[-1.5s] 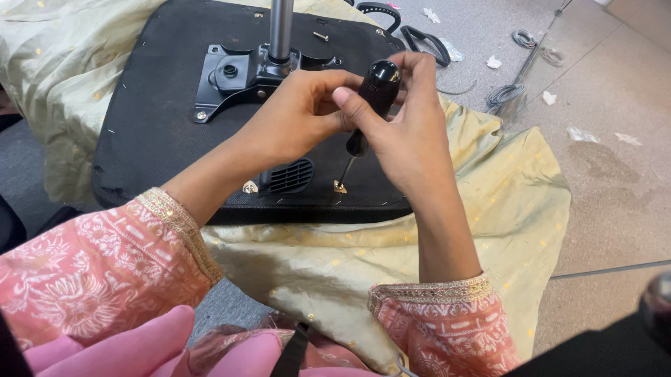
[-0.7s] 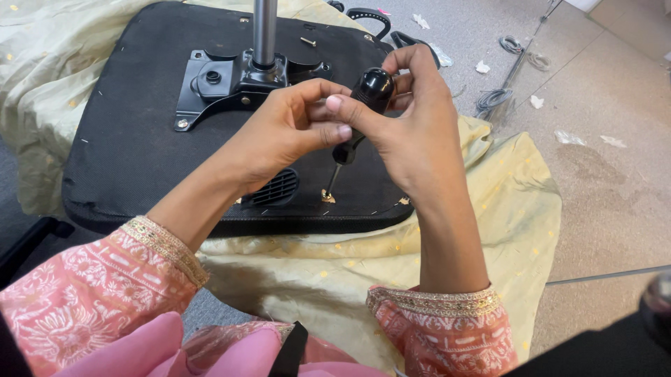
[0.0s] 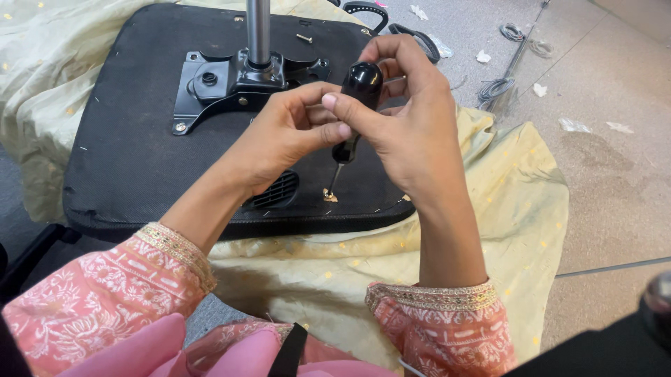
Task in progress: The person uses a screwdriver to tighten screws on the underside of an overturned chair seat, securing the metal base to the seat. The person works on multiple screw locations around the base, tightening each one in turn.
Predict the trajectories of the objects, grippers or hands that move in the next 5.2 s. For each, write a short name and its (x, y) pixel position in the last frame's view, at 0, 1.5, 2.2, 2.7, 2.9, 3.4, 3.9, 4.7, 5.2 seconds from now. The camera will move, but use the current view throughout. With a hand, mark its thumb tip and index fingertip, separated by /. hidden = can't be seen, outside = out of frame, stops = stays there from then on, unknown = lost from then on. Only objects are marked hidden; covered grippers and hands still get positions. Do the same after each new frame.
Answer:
left hand: (345, 130)/(355, 111) (349, 130)/(355, 118) (346, 128)/(354, 115) (333, 102)/(350, 108) (344, 129)/(349, 111) (328, 104)/(343, 101) (334, 114)/(345, 100) (335, 127)/(345, 111) (330, 120)/(346, 115)
right hand: (331, 100)/(364, 62) (324, 103)/(345, 74) (328, 100)/(364, 69) (334, 93)/(348, 56) (322, 95)/(364, 77) (340, 85)/(341, 39) (317, 92)/(365, 71) (334, 99)/(336, 59) (319, 99)/(356, 67)

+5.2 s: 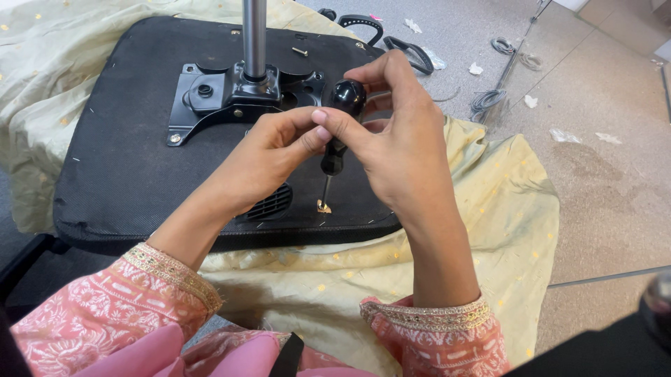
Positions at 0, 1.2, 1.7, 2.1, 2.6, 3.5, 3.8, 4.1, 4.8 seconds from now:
left hand: (329, 133)/(344, 127) (318, 127)/(343, 125) (306, 123)/(333, 132) (334, 143)/(343, 135) (326, 139)/(341, 132) (336, 154)/(344, 145) (336, 156)/(344, 147) stops
right hand: (318, 113)/(354, 82) (327, 118)/(328, 81) (295, 108)/(346, 82) (311, 111)/(344, 71) (330, 110)/(329, 64) (330, 104)/(342, 55) (335, 109)/(325, 63) (319, 105)/(340, 65) (320, 122)/(326, 69)

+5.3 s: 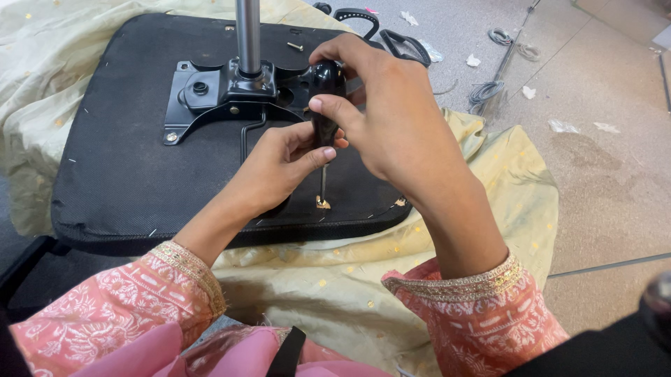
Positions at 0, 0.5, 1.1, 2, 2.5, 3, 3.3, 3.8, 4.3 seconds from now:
black-handled screwdriver: (325, 127) (340, 130) (335, 124) (347, 124) (337, 121) (336, 122) (375, 123) (426, 154) (413, 155)
left hand: (333, 154)/(342, 139) (343, 160)/(348, 150) (336, 152)/(346, 145) (338, 156)/(337, 151) (338, 152)/(333, 150) (329, 148)/(327, 150) (298, 135)/(298, 123) (225, 191)/(201, 172) (260, 207)/(235, 160)
right hand: (320, 106)/(323, 63) (318, 93)/(368, 65) (336, 108)/(321, 51) (329, 81)/(387, 72) (324, 91)/(344, 47) (315, 90)/(362, 51) (377, 89)/(412, 78) (486, 154)/(467, 162) (459, 165)/(440, 165)

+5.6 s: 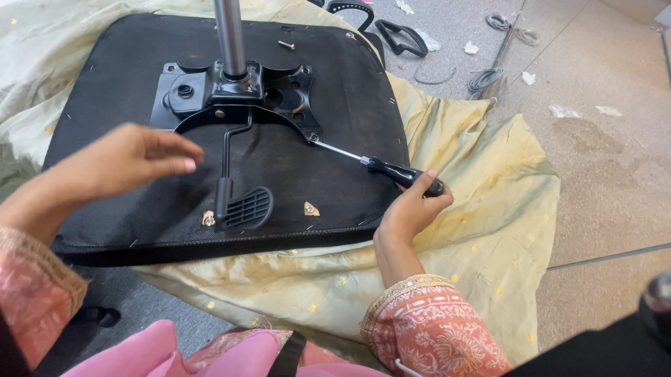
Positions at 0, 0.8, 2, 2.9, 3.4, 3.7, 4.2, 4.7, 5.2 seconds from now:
black-handled screwdriver: (385, 169) (388, 169) (335, 171) (298, 181) (306, 186) stops
black chair seat with metal base: (218, 132) (239, 129) (223, 134) stops
small metal screw: hidden hidden (229, 95) (359, 182) (405, 199) (399, 200) stops
left hand: (192, 168)/(201, 154) (229, 58)/(229, 64) (142, 34)/(228, 85) (324, 159)/(358, 185) (338, 238)/(345, 198) (334, 237)/(344, 201) unknown
right hand: (434, 171)/(436, 178) (432, 172)/(436, 178) (366, 174)/(387, 177) (359, 197)/(361, 179) (416, 187)/(409, 194) (408, 188)/(405, 195) (397, 188)/(397, 191) (395, 189)/(395, 192) (401, 184)/(393, 195)

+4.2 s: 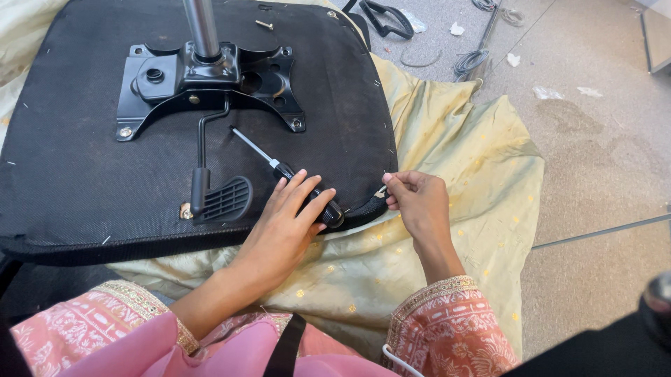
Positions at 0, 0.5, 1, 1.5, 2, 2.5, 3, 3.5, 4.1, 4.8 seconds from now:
black-handled screwdriver: (290, 176) (290, 176) (291, 178) (329, 152) (394, 96) (497, 114) (471, 128) (461, 129) (452, 128) (438, 124)
right hand: (385, 175)/(385, 179) (383, 176)/(383, 180) (389, 172)/(381, 183) (378, 177)/(379, 150) (380, 114)/(386, 79) (485, 101)/(519, 85) (461, 114)/(488, 99) (454, 117)/(481, 100) (431, 108)/(496, 74) (446, 109)/(491, 27)

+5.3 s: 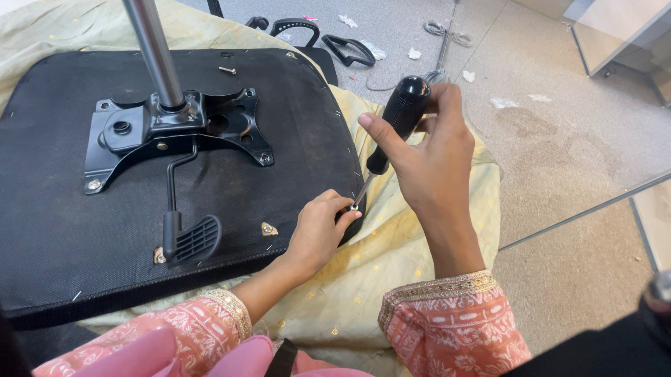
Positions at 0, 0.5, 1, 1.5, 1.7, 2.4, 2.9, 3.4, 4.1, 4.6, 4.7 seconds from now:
black-handled screwdriver: (388, 143) (386, 139) (387, 138) (378, 137) (387, 140) (389, 141) (386, 139) (378, 140) (372, 136) (386, 144) (388, 142)
right hand: (363, 116)/(412, 101) (406, 96)/(396, 86) (374, 99)/(406, 85) (365, 117)/(401, 96) (365, 114)/(408, 94) (376, 118)/(398, 111) (388, 101)/(395, 92) (357, 119)/(393, 93) (370, 111)/(377, 93) (364, 103)/(386, 101) (370, 101)/(392, 98)

